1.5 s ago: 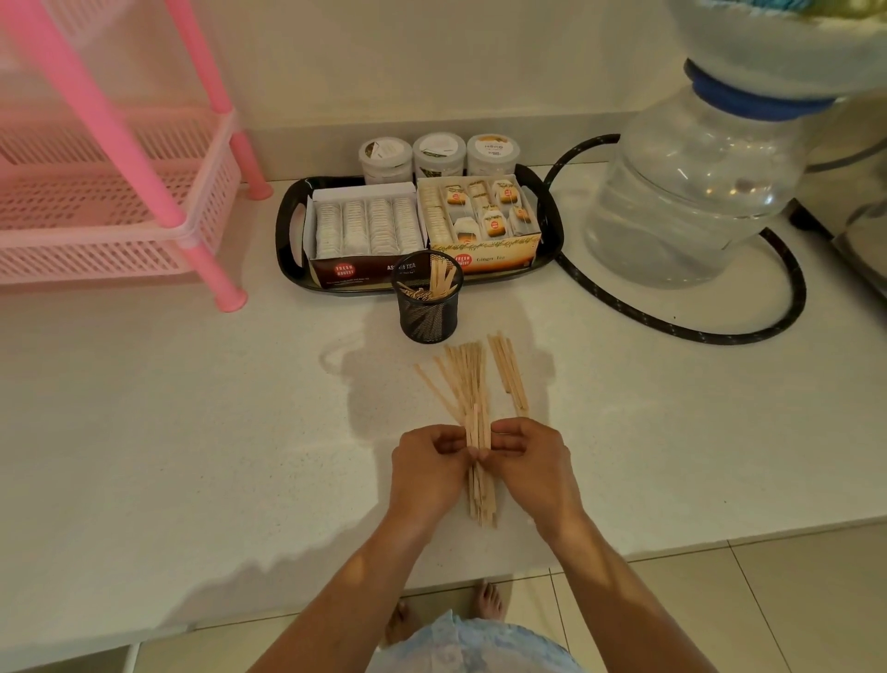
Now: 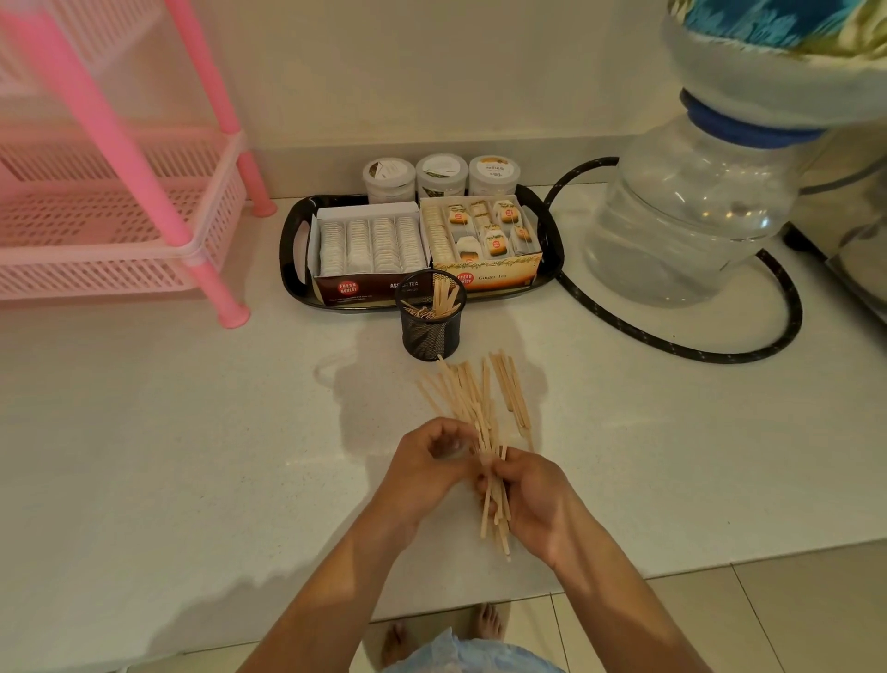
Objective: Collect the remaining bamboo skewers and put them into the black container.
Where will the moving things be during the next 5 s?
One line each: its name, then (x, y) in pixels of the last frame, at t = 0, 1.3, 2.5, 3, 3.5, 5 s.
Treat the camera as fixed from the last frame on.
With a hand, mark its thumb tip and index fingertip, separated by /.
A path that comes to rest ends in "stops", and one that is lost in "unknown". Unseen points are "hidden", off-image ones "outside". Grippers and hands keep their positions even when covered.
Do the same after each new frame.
black mesh container: (431, 316) (431, 316) (431, 316) (431, 316) (430, 315) (449, 306)
bunch of bamboo skewers: (489, 455) (530, 488) (455, 258) (435, 300) (433, 298) hidden
left hand: (490, 460)/(480, 436) (456, 395)/(434, 366) (396, 393)/(379, 376) stops
right hand: (482, 466)/(464, 458) (519, 466)/(498, 459) (446, 255)/(461, 228) (478, 265)/(497, 253) (399, 334)/(450, 286) (416, 309)/(480, 268)

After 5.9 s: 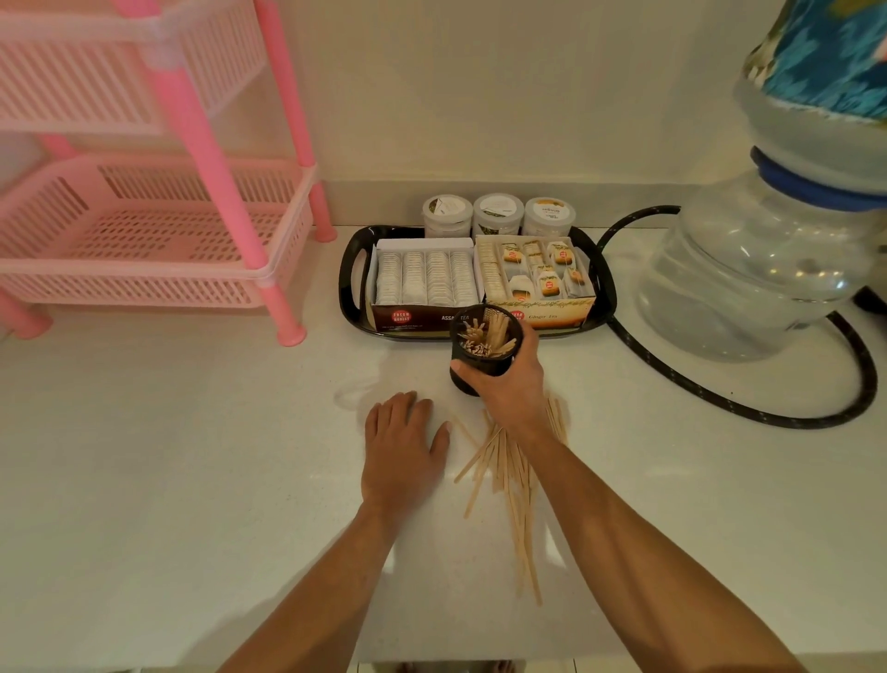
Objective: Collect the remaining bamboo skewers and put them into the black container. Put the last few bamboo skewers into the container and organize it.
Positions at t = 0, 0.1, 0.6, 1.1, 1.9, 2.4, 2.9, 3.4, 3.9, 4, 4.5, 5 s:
bunch of bamboo skewers: (506, 465) (506, 465) (506, 465) (506, 465) (518, 467) (525, 479) (527, 477) (534, 466) (531, 465) (530, 465) stops
left hand: (443, 423)/(426, 407) (442, 424)/(425, 406) (442, 425)/(426, 407) (442, 440)/(438, 443) (479, 446)/(477, 433) (529, 420)/(528, 396) (535, 412)/(537, 401) (533, 424)/(539, 416) (506, 430)/(491, 409) (508, 442)/(493, 424) (511, 455)/(526, 449) (531, 445)/(522, 433)
right hand: (453, 363)/(510, 319) (452, 367)/(505, 322) (496, 383)/(539, 353) (571, 459)/(563, 461) (520, 497)/(550, 448) (522, 604)/(518, 547) (528, 599)/(499, 578) (517, 541)/(501, 530) (574, 483)/(584, 451) (567, 477)/(567, 458) (536, 469)/(532, 481) (537, 445)/(523, 458)

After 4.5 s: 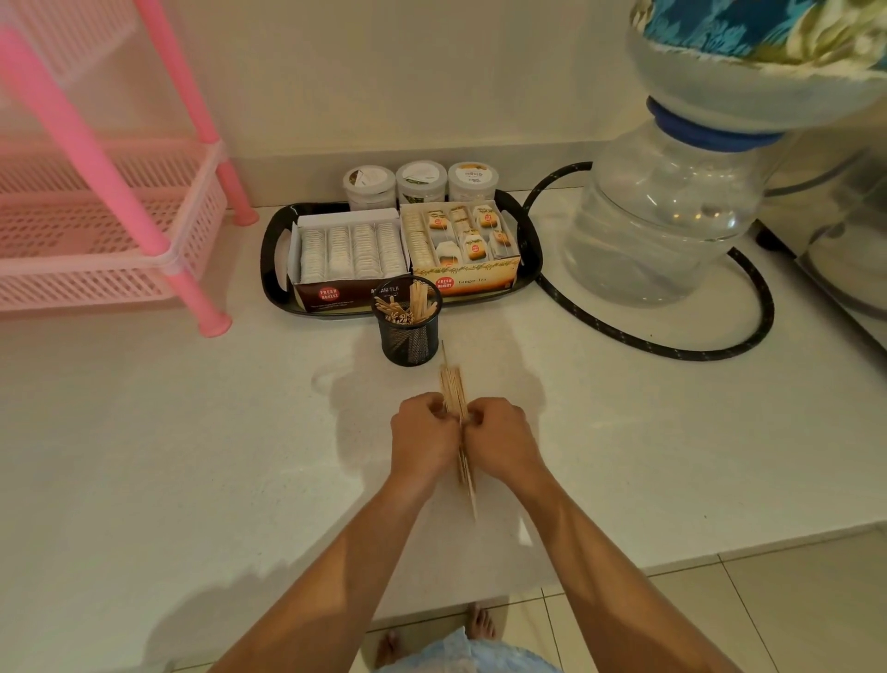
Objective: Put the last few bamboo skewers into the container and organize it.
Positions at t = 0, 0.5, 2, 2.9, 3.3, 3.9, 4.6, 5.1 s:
bunch of bamboo skewers: (457, 422) (462, 417) (471, 423) (436, 460) (437, 461) (444, 445) (458, 385) (457, 410)
left hand: (446, 416)/(459, 408) (465, 404)/(456, 394) (464, 392)/(462, 359) (403, 366)/(415, 372) (414, 379)/(420, 375) (422, 364)/(436, 387) (481, 343)/(492, 354) (457, 363)/(482, 378)
right hand: (470, 426)/(468, 438) (471, 403)/(459, 418) (464, 409)/(446, 404) (419, 438)/(403, 453) (419, 441)/(401, 457) (426, 413)/(411, 426) (456, 377)/(433, 366) (440, 403)/(433, 399)

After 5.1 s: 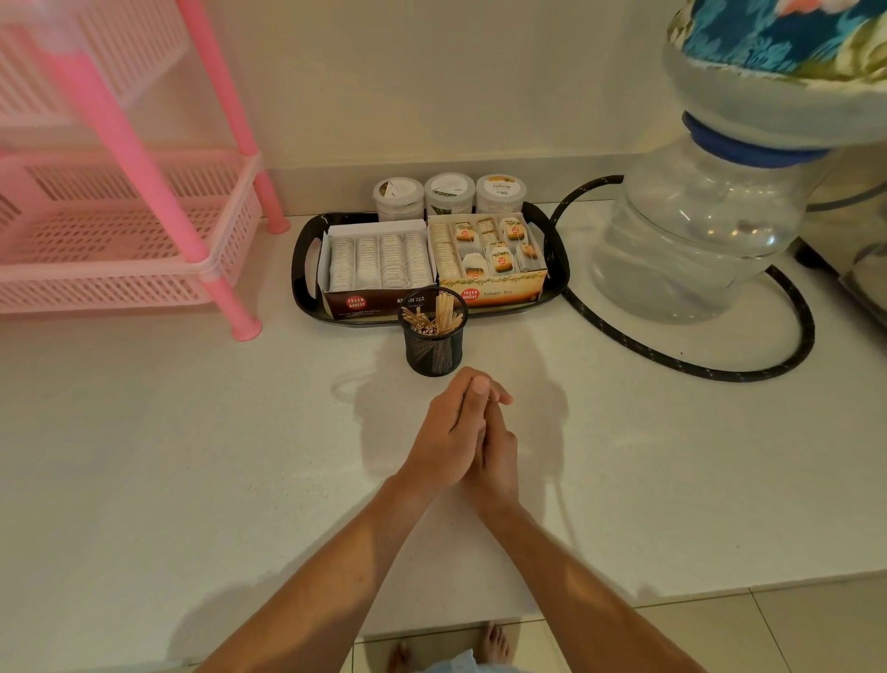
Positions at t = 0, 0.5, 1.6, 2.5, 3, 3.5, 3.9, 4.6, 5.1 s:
black mesh container: (434, 332) (434, 332) (434, 332) (433, 332) (436, 330) (448, 332) (439, 348) (448, 359) (470, 360)
bunch of bamboo skewers: (481, 423) (508, 390) (432, 313) (431, 314) hidden hidden hidden hidden hidden
left hand: (482, 377)/(508, 393) (411, 382)/(400, 379) (415, 389)/(399, 383) (414, 389)/(400, 385) (414, 388)/(400, 387) (413, 393)/(397, 386) (413, 393)/(399, 383) (414, 393)/(397, 369) (407, 387)/(395, 365)
right hand: (463, 415)/(456, 411) (509, 355)/(489, 393) (446, 243)/(447, 242) (408, 353)/(467, 287) (405, 348)/(454, 294) (412, 345)/(464, 292) (406, 364)/(455, 305) (413, 376)/(466, 316) (431, 382)/(487, 325)

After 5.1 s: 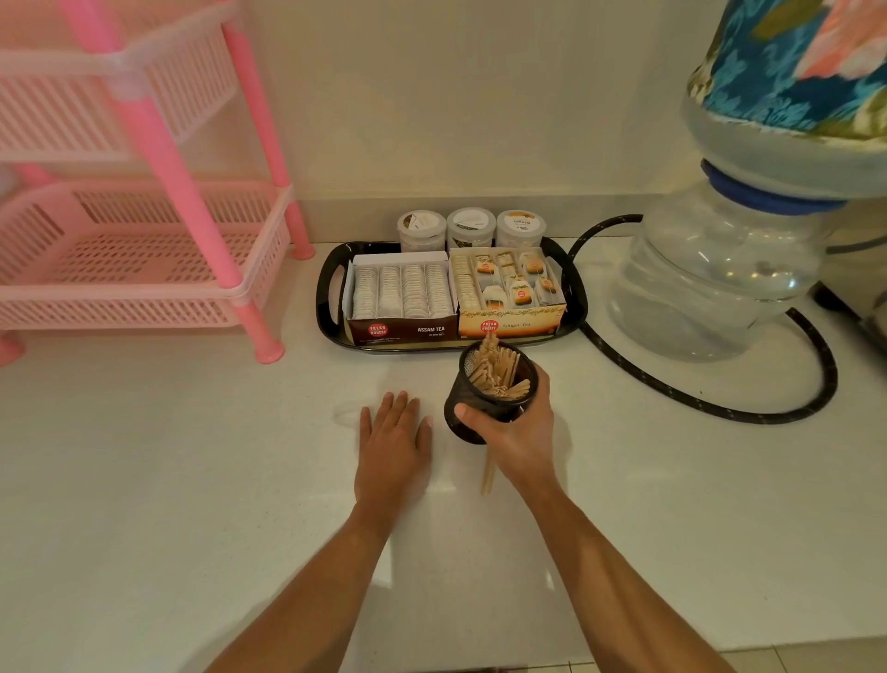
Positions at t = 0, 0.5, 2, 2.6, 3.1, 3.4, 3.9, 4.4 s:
black mesh container: (491, 393) (464, 406) (453, 418) (401, 400) stops
few bamboo skewers: (489, 469) (489, 469) hidden (500, 442) (501, 440) (491, 435) (480, 411) (468, 384)
left hand: (425, 417)/(414, 393) (473, 369)/(424, 310) (495, 427)/(455, 349) (431, 401)/(394, 336) (418, 429)/(345, 360) (417, 441)/(356, 378) (417, 443)/(367, 383) (420, 439)/(376, 383)
right hand: (452, 413)/(509, 359) (428, 436)/(477, 368) (415, 447)/(460, 375) (489, 444)/(501, 425) (507, 451)/(506, 430) (507, 437)/(500, 436) (510, 446)/(498, 440) (477, 368)/(477, 343)

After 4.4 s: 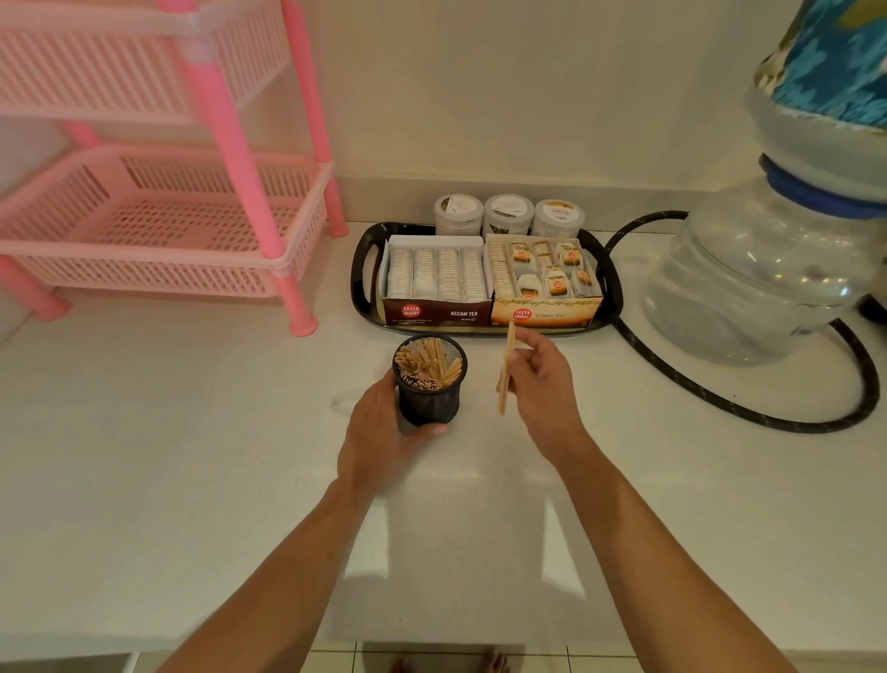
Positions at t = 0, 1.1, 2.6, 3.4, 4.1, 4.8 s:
black mesh container: (430, 380) (427, 379) (430, 378) (430, 381) (485, 359) (475, 374)
few bamboo skewers: (506, 369) (457, 338) (440, 362) hidden hidden hidden
left hand: (452, 420)/(410, 362) (452, 419)/(413, 364) (455, 415)/(413, 360) (446, 406)/(416, 366) (447, 423)/(405, 369) (433, 411)/(408, 383)
right hand: (513, 354)/(514, 330) (459, 347)/(473, 315) (432, 360)/(448, 318) (408, 407)/(432, 339) (448, 368)/(507, 331) (440, 387)/(497, 341)

